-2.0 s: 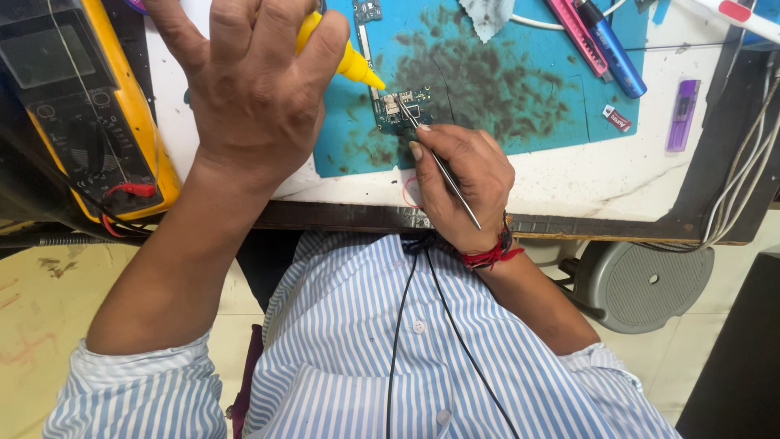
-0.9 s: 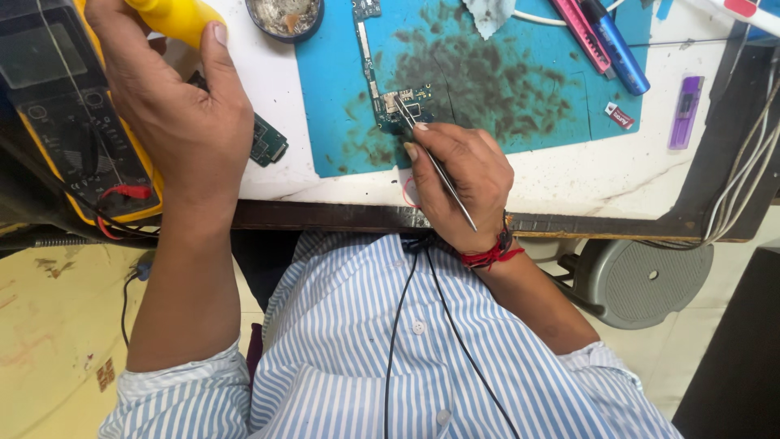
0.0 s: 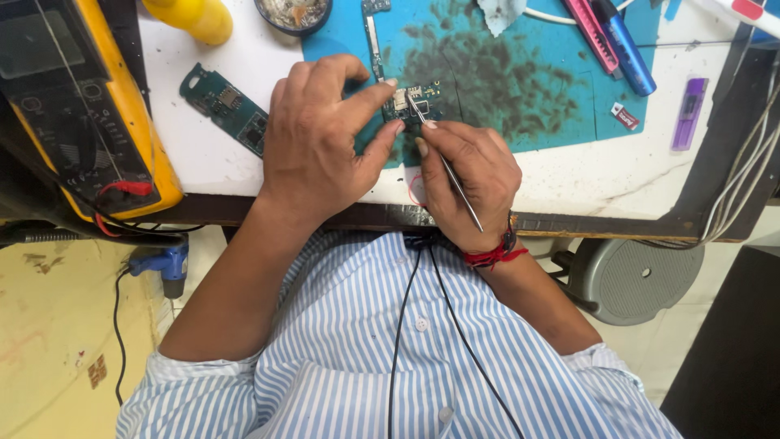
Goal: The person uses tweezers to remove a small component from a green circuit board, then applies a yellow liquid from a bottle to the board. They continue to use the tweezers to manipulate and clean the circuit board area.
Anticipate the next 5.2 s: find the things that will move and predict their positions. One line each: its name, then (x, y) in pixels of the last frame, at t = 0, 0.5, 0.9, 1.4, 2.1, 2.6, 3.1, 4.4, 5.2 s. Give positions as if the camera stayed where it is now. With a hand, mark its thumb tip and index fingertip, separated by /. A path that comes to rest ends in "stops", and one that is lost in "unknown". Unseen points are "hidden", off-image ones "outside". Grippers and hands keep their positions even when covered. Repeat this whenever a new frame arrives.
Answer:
metal tweezers: (445, 165) (440, 170) (441, 172) (448, 177) (437, 166) (439, 173) (438, 172) (454, 187) (449, 178)
right hand: (423, 143)/(428, 127) (423, 150)/(422, 133) (423, 152)/(420, 131) (430, 151)/(431, 137) (422, 147)/(424, 128) (425, 154)/(422, 134) (425, 159)/(424, 138) (435, 162)/(437, 149) (429, 156)/(429, 140)

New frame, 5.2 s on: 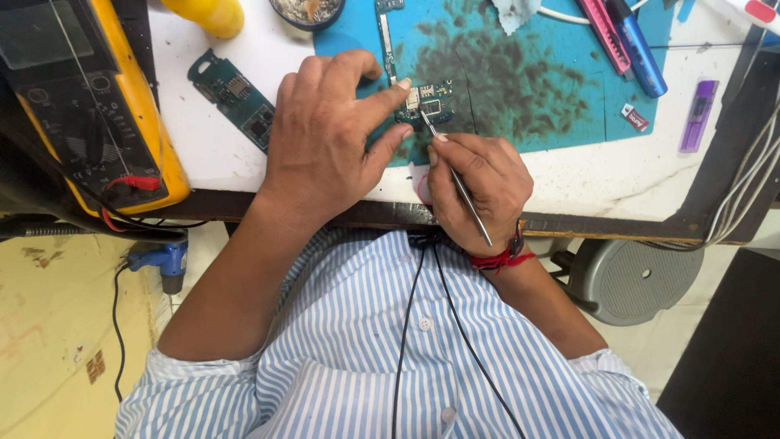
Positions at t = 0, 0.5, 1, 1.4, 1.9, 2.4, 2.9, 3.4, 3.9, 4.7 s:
metal tweezers: (456, 178) (457, 183) (457, 177) (468, 191) (483, 179) (481, 185) (482, 182) (470, 186) (459, 188) (442, 189)
left hand: (408, 133)/(404, 87) (408, 131)/(404, 84) (408, 132)/(400, 90) (408, 135)/(405, 86) (405, 132)/(402, 86) (406, 132)/(403, 85) (406, 133)/(403, 87) (407, 132)/(403, 86) (407, 131)/(402, 92) (395, 121)/(406, 88)
right hand: (436, 156)/(436, 140) (442, 160)/(442, 144) (443, 159)/(446, 144) (449, 164)/(452, 151) (461, 156)/(465, 145) (460, 158)/(465, 150) (460, 169)/(475, 149) (452, 168)/(454, 153) (442, 171)/(444, 152) (428, 181)/(429, 160)

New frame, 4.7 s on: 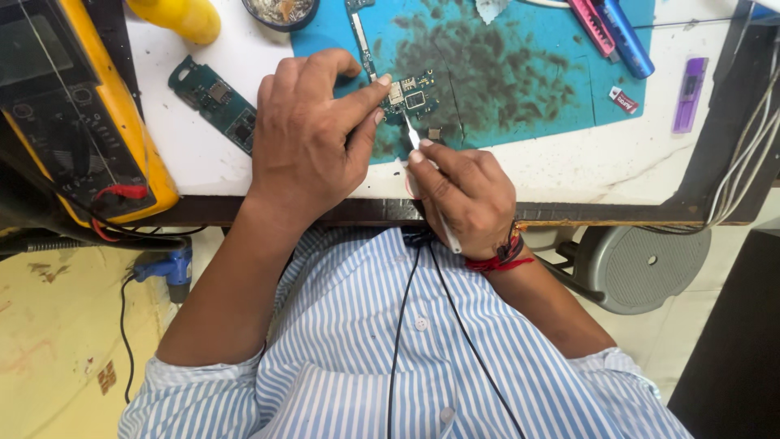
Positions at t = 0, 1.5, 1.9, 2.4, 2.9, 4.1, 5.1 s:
metal tweezers: (430, 180) (460, 173) (474, 160) (467, 166) (462, 167) (466, 171) (461, 176)
left hand: (377, 115)/(386, 81) (393, 126)/(385, 81) stops
right hand: (416, 174)/(414, 152) (450, 167)/(446, 144) (461, 159)/(474, 134) (455, 164)/(457, 140) (455, 168)/(457, 143) (458, 166)/(459, 149) (458, 173)/(456, 153)

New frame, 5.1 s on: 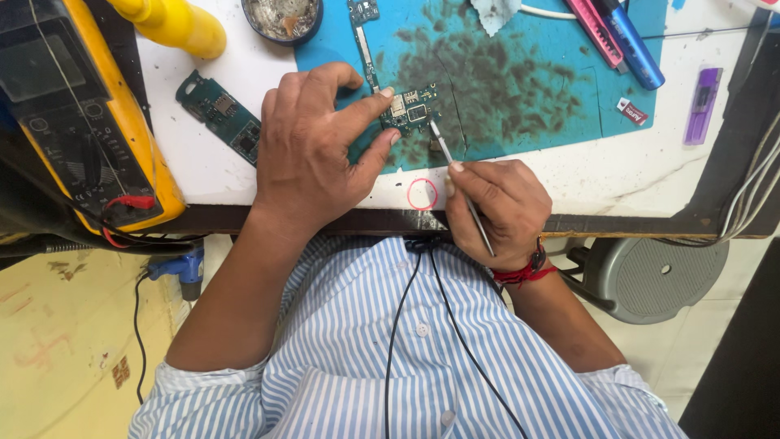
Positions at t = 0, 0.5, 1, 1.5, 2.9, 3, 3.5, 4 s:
metal tweezers: (462, 187) (467, 186) (471, 188) (470, 171) (466, 169) (468, 164) (465, 169) (470, 171)

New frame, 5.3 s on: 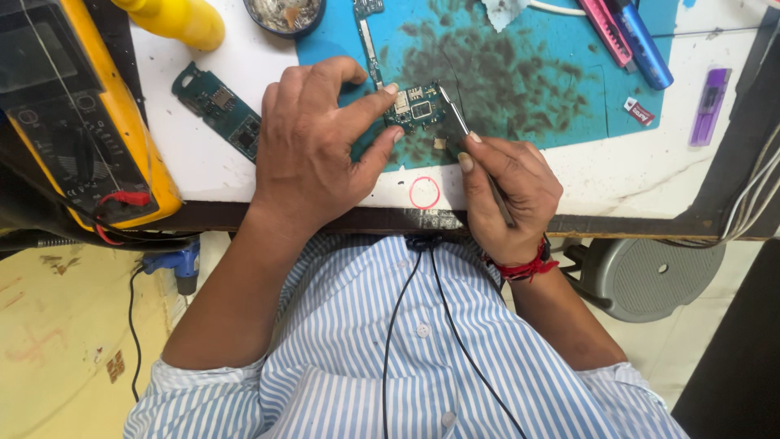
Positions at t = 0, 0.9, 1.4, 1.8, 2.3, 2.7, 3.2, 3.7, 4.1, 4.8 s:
metal tweezers: (477, 156) (474, 157) (463, 160) (463, 161) (463, 162) (463, 166) (476, 162) (473, 160) (487, 149) (468, 159)
right hand: (468, 158)/(470, 137) (462, 162)/(465, 140) (457, 164)/(457, 141) (456, 166)/(456, 143) (456, 166)/(453, 144) (455, 167)/(455, 149) (467, 166)/(479, 142) (465, 172)/(471, 152) (480, 156)/(492, 136) (463, 160)/(468, 146)

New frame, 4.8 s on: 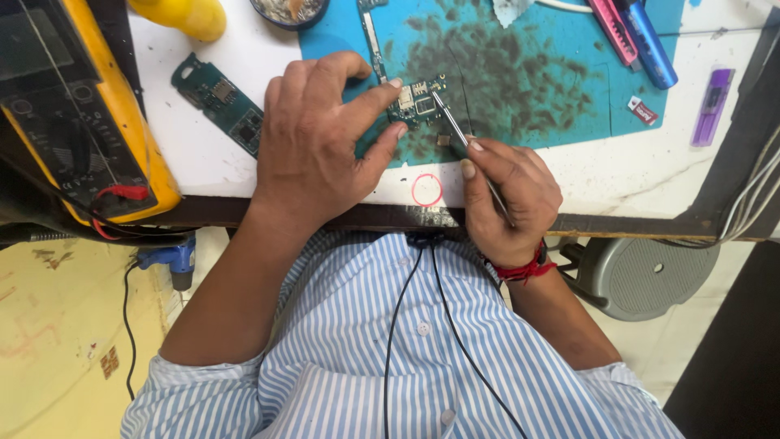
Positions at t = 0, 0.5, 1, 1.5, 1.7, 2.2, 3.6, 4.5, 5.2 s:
metal tweezers: (472, 157) (454, 161) (456, 155) (459, 160) (461, 159) (481, 155) (473, 42) (420, 67) hidden
green L-shaped circuit board: (408, 96) (408, 102) (409, 97) (407, 97) (406, 96) (405, 95) (405, 95) (437, 94) (452, 108)
left hand: (398, 131)/(390, 92) (399, 134)/(391, 91) (393, 132)/(389, 90) (396, 132)/(388, 90) (395, 132)/(387, 88) (390, 129)/(361, 60) (398, 155)/(354, 153) (378, 136)/(350, 134) (383, 127)/(364, 120)
right hand: (466, 159)/(472, 144) (454, 173)/(453, 153) (456, 171)/(455, 152) (457, 171)/(457, 153) (459, 172)/(460, 154) (478, 161)/(485, 147) (399, 129)/(439, 69) (436, 125)/(412, 97) unknown

